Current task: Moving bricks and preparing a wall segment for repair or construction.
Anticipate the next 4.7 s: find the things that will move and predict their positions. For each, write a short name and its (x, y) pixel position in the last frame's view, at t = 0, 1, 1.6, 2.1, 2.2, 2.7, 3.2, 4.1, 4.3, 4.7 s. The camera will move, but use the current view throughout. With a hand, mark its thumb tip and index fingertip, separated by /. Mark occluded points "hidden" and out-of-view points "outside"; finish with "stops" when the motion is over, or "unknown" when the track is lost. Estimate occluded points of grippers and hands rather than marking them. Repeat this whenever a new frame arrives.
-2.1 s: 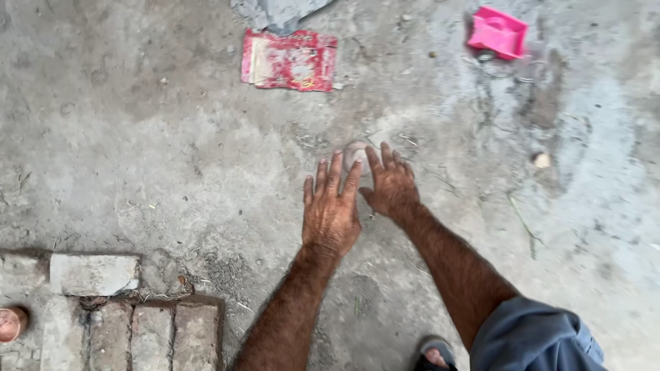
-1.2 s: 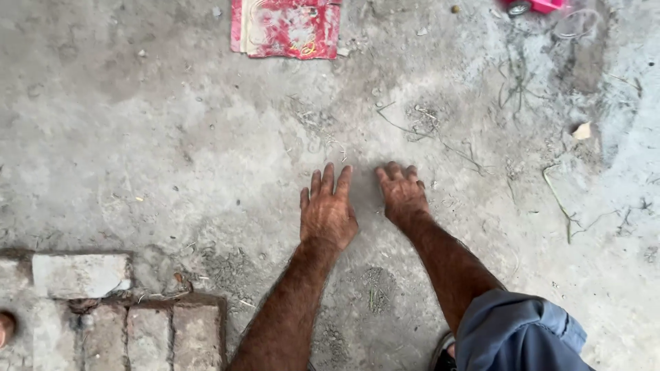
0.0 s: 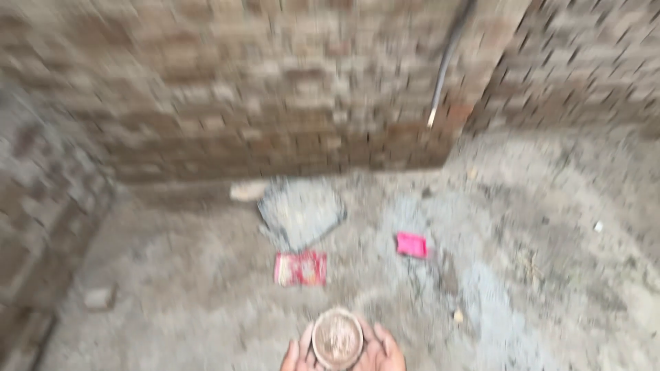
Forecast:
left hand: (289, 334)/(314, 317) outside/(343, 353) outside/(389, 317) (352, 323)/(397, 291) (353, 329)/(405, 294) outside unknown
right hand: (377, 324)/(346, 313) outside/(415, 336) (553, 335)/(464, 295) (572, 332)/(481, 281) (580, 343)/(486, 288) outside unknown

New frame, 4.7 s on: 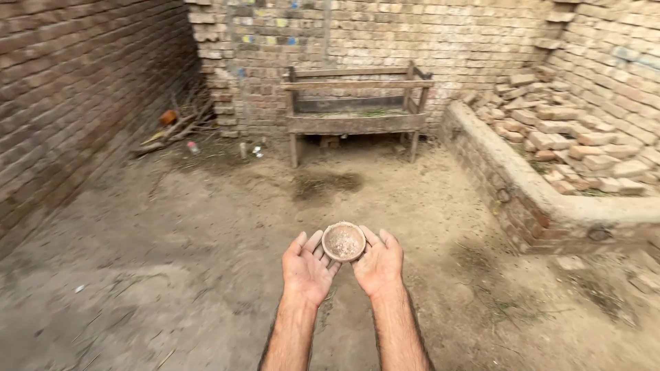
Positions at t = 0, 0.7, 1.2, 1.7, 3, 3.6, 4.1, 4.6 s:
small round clay bowl: (343, 241) (364, 181) (401, 142) (416, 131) (446, 91) (452, 82) (456, 77) (460, 68)
left hand: (301, 233)/(323, 229) (331, 169)/(352, 173) (372, 131)/(387, 135) (393, 122)/(405, 127) (430, 83)/(436, 90) (438, 76)/(445, 80) (442, 71)/(450, 75) (448, 63)/(453, 68)
right hand: (383, 230)/(356, 224) (400, 177)/(380, 173) (431, 134)/(410, 133) (443, 124)/(425, 126) (464, 87)/(452, 89) (467, 80)/(457, 82) (470, 73)/(462, 75) (473, 63)/(465, 65)

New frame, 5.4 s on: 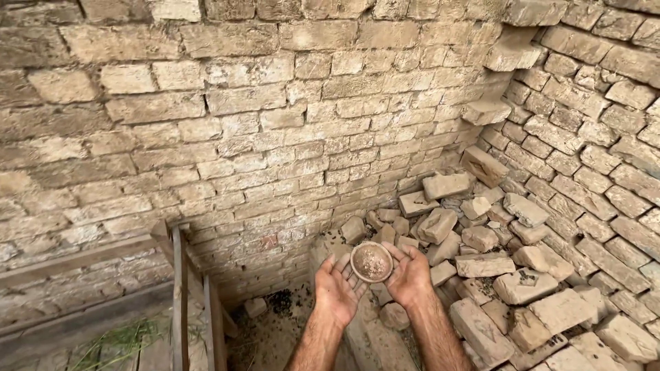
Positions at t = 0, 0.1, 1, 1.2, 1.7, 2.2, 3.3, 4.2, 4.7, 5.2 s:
small round clay bowl: (371, 262) (370, 251) (360, 243) (359, 260) (348, 236) (346, 228) (353, 226) stops
left hand: (330, 256)/(354, 252) (332, 245)/(354, 243) (331, 244)/(343, 253) (328, 263)/(331, 274) (328, 242)/(336, 249) (330, 237)/(332, 248) (329, 245)/(322, 258) (286, 289)/(280, 304) (271, 311)/(265, 322) (275, 305)/(269, 314)
right hand: (406, 246)/(381, 243) (405, 238)/(381, 236) (377, 237)/(365, 243) (376, 250)/(367, 258) (367, 234)/(355, 243) (364, 220)/(356, 232) (369, 230)/(367, 238) (324, 256)/(324, 264) (310, 274)/(310, 285) (306, 281)/(307, 292)

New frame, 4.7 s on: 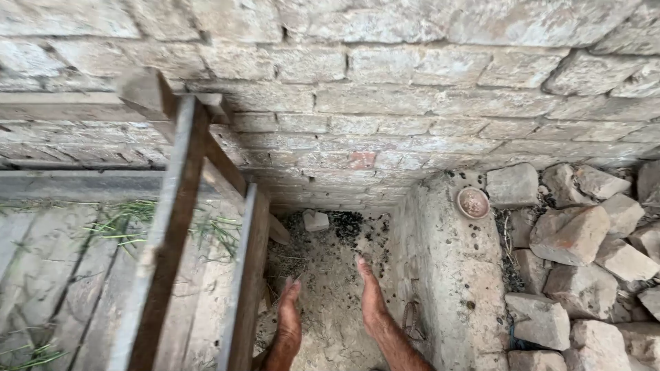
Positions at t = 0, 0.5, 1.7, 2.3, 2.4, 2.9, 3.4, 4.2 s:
small pale grey brick fragment: (316, 221) (316, 221) (305, 277) (295, 285) (306, 295) (318, 280) (351, 272) (427, 284)
left hand: (294, 280)/(286, 278) (305, 261)/(298, 260) (303, 298)/(299, 268) (304, 299)/(282, 286) (313, 308)/(296, 299) (319, 293)/(296, 273) (338, 269)/(343, 265) (421, 280)/(414, 267)
right hand: (365, 261)/(361, 260) (357, 248)/(355, 253) (326, 275)/(321, 278) (322, 280)/(321, 282) (322, 282)/(321, 282) (320, 277)/(327, 269) (368, 272)/(372, 256) (471, 282)/(452, 271)

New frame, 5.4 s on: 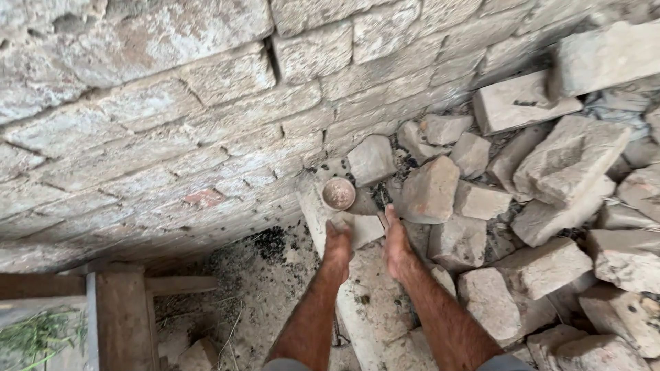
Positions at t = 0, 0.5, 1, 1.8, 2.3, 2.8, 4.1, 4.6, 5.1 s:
small pale grey brick fragment: (358, 229) (361, 220) (365, 222) (338, 231) stops
squarish tan half brick: (199, 357) (199, 357) (199, 357) (199, 357) (199, 357) (199, 357) (194, 353) (230, 362) outside
left hand: (346, 228)/(327, 224) (360, 238)/(342, 221) (364, 242)/(346, 220) (270, 318)/(249, 319) (219, 362)/(195, 368) (205, 366)/outside (207, 345)/outside outside outside
right hand: (394, 206)/(381, 215) (377, 213)/(384, 211) (369, 219)/(374, 212) (266, 302)/(275, 270) (211, 352)/(224, 322) outside/(191, 352) (211, 353)/(217, 336) outside/(243, 330) outside/(247, 346)

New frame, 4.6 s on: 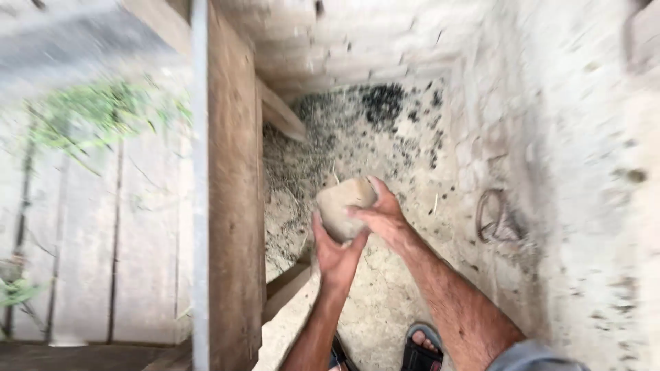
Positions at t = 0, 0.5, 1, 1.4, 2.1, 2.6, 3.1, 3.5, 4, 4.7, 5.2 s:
squarish tan half brick: (345, 207) (387, 223) (425, 289) (550, 312) hidden outside hidden hidden hidden hidden hidden
left hand: (363, 234)/(316, 215) (362, 231)/(349, 209) (394, 253)/(384, 216) (474, 303)/(444, 227) unknown
right hand: (345, 212)/(367, 178) (424, 216)/(419, 179) (567, 322)/(503, 262) outside unknown

